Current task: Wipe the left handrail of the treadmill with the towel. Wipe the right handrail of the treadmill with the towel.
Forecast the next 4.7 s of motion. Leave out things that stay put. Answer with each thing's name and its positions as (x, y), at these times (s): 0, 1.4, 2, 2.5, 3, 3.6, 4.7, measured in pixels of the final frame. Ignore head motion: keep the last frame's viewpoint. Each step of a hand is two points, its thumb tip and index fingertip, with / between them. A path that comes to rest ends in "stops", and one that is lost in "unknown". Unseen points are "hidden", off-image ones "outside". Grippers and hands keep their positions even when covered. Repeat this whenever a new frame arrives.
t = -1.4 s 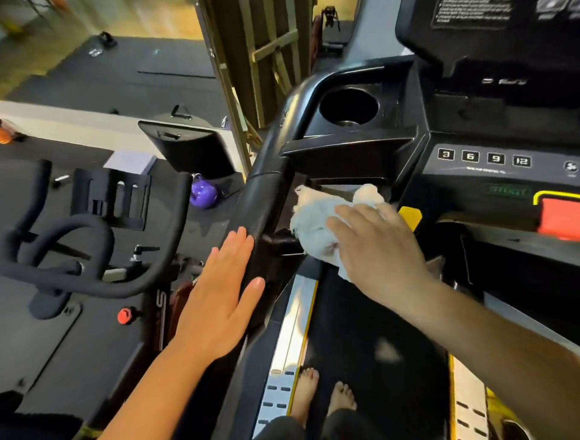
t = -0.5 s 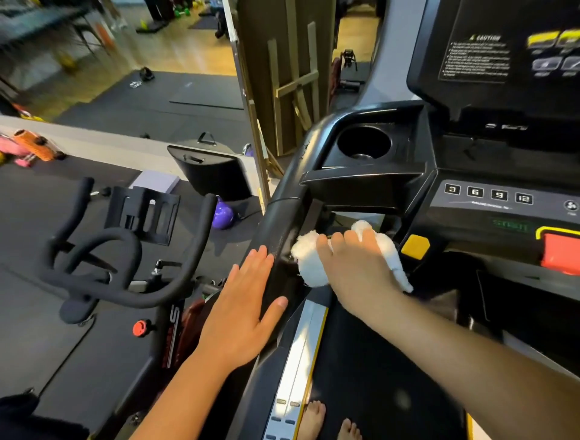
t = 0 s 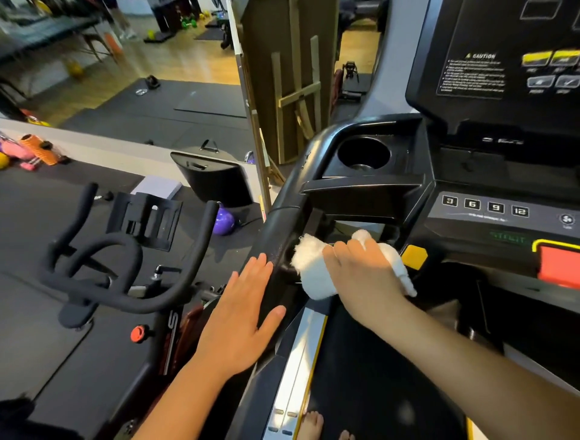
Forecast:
small white towel: (344, 263) (321, 238) (332, 259) (339, 261) (334, 263) (323, 261) (270, 226)
left hand: (281, 304)/(271, 259) (283, 305)/(272, 261) (282, 303)/(273, 260) (282, 303)/(273, 259) (284, 304)/(272, 260) (281, 310)/(266, 256) (268, 307)/(258, 257)
right hand: (343, 279)/(339, 258) (319, 224)/(322, 215) (341, 246)/(333, 234) (328, 263)/(329, 242) (318, 277)/(323, 242) (329, 275)/(309, 253) (267, 244)/(260, 227)

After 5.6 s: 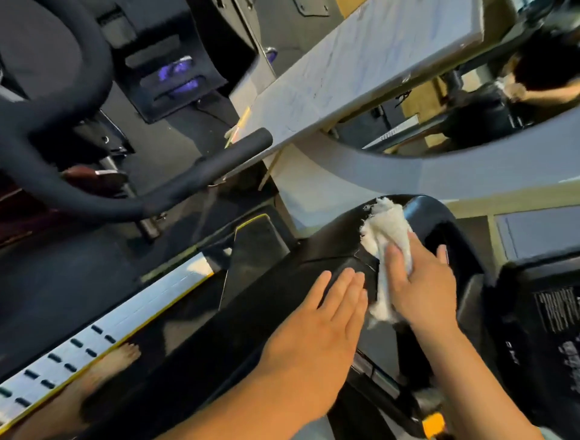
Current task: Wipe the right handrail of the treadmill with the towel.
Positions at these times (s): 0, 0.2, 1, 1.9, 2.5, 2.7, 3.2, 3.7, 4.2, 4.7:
small white towel: (386, 249) (368, 246) (359, 239) (383, 250) (402, 247) (414, 220) (384, 222) (357, 213) (331, 233) (362, 217)
left hand: (346, 345)/(369, 280) (349, 340)/(371, 275) (347, 350)/(369, 273) (356, 324)/(386, 268) (358, 330)/(383, 274) (356, 335)/(377, 274) (390, 334)/(370, 281) (394, 328)/(376, 273) (407, 327)/(396, 255) (391, 318)/(399, 257)
right hand: (396, 245)/(393, 227) (372, 258)/(375, 229) (364, 229)/(366, 212) (386, 222)/(370, 213) (402, 229)/(390, 205) (412, 216)/(405, 195) (342, 208)/(339, 218) (344, 211)/(337, 222) (306, 227)/(320, 246) (364, 199)/(355, 206)

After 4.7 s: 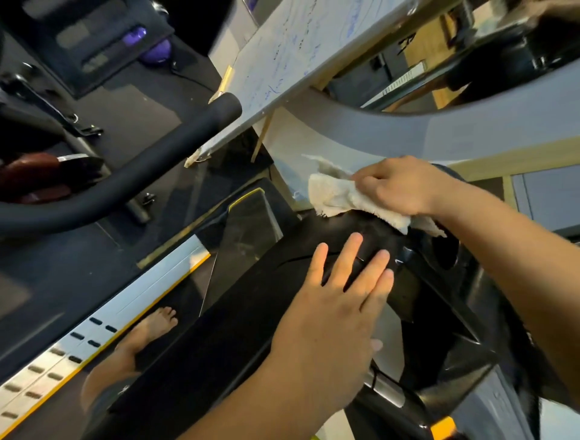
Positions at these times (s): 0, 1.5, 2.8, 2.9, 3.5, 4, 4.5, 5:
small white towel: (358, 198) (358, 186) (353, 190) (350, 200) (357, 205) (335, 219) (359, 195) (315, 223)
left hand: (394, 328)/(403, 254) (390, 338)/(393, 264) (378, 338)/(396, 272) (381, 337)/(397, 271) (376, 311)/(379, 250) (360, 293)/(359, 236) stops
right hand: (359, 176)/(350, 184) (342, 180)/(360, 179) (362, 173)/(367, 182) (362, 182)/(360, 190) (374, 194)/(363, 186) (353, 211)/(348, 207) (375, 177)/(388, 198) (301, 217)/(314, 210)

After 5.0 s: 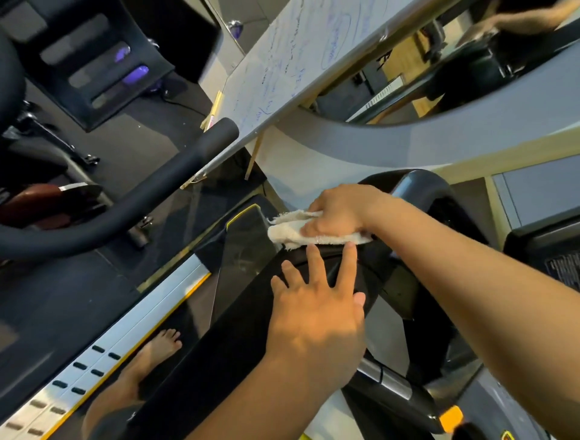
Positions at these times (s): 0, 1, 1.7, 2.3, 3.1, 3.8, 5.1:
small white towel: (313, 230) (463, 203) (454, 210) (444, 215) (455, 256) (452, 245) (453, 241)
left hand: (359, 292)/(353, 240) (372, 289)/(362, 237) (421, 291)/(407, 231) (446, 256)/(432, 192) (447, 235)/(434, 193) (439, 229)/(435, 192) (437, 231)/(432, 192)
right hand: (300, 226)/(311, 219) (472, 207)/(467, 222) (474, 200)/(468, 212) (455, 227)/(446, 229) (467, 267)/(461, 263) (458, 248)/(464, 240) (457, 263)/(456, 233)

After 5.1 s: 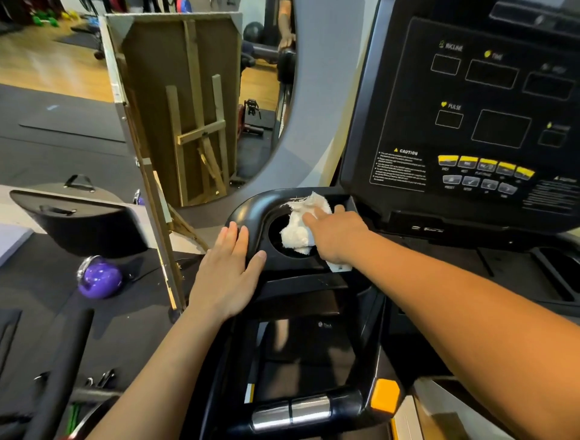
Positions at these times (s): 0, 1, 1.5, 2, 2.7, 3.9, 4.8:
small white towel: (310, 227) (315, 234) (304, 234) (316, 235) (314, 236) (280, 245) (280, 232)
left hand: (259, 247)/(243, 221) (259, 248)/(243, 222) (262, 247)/(244, 222) (257, 247)/(243, 222) (258, 246)/(243, 221) (241, 238)/(249, 227) (260, 254)/(248, 225)
right hand: (326, 240)/(309, 218) (305, 243)/(316, 218) (310, 248)/(302, 228) (310, 242)/(320, 215) (316, 248)/(312, 224) (309, 256)/(276, 243) (301, 252)/(297, 253)

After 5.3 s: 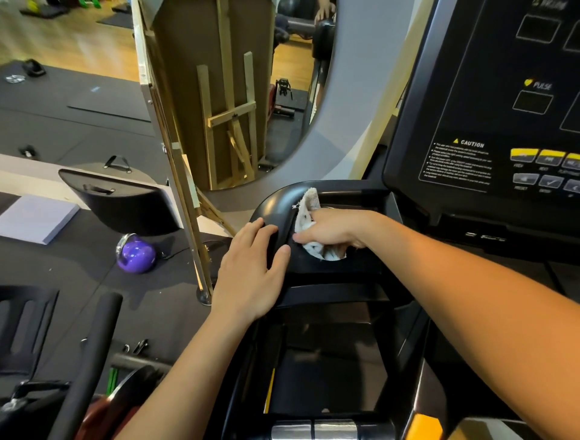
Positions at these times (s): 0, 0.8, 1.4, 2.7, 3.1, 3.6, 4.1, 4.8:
small white towel: (314, 229) (321, 244) (327, 249) (319, 239) (317, 245) (320, 242) (318, 247) (315, 249)
left hand: (284, 243)/(276, 221) (269, 236)/(276, 222) stops
right hand: (296, 244)/(308, 242) (332, 245)/(330, 249) (322, 243)/(310, 244) (315, 252)/(332, 242) (338, 253)/(310, 235) (315, 235)/(336, 235) (337, 250)/(315, 257) (319, 249)/(315, 255)

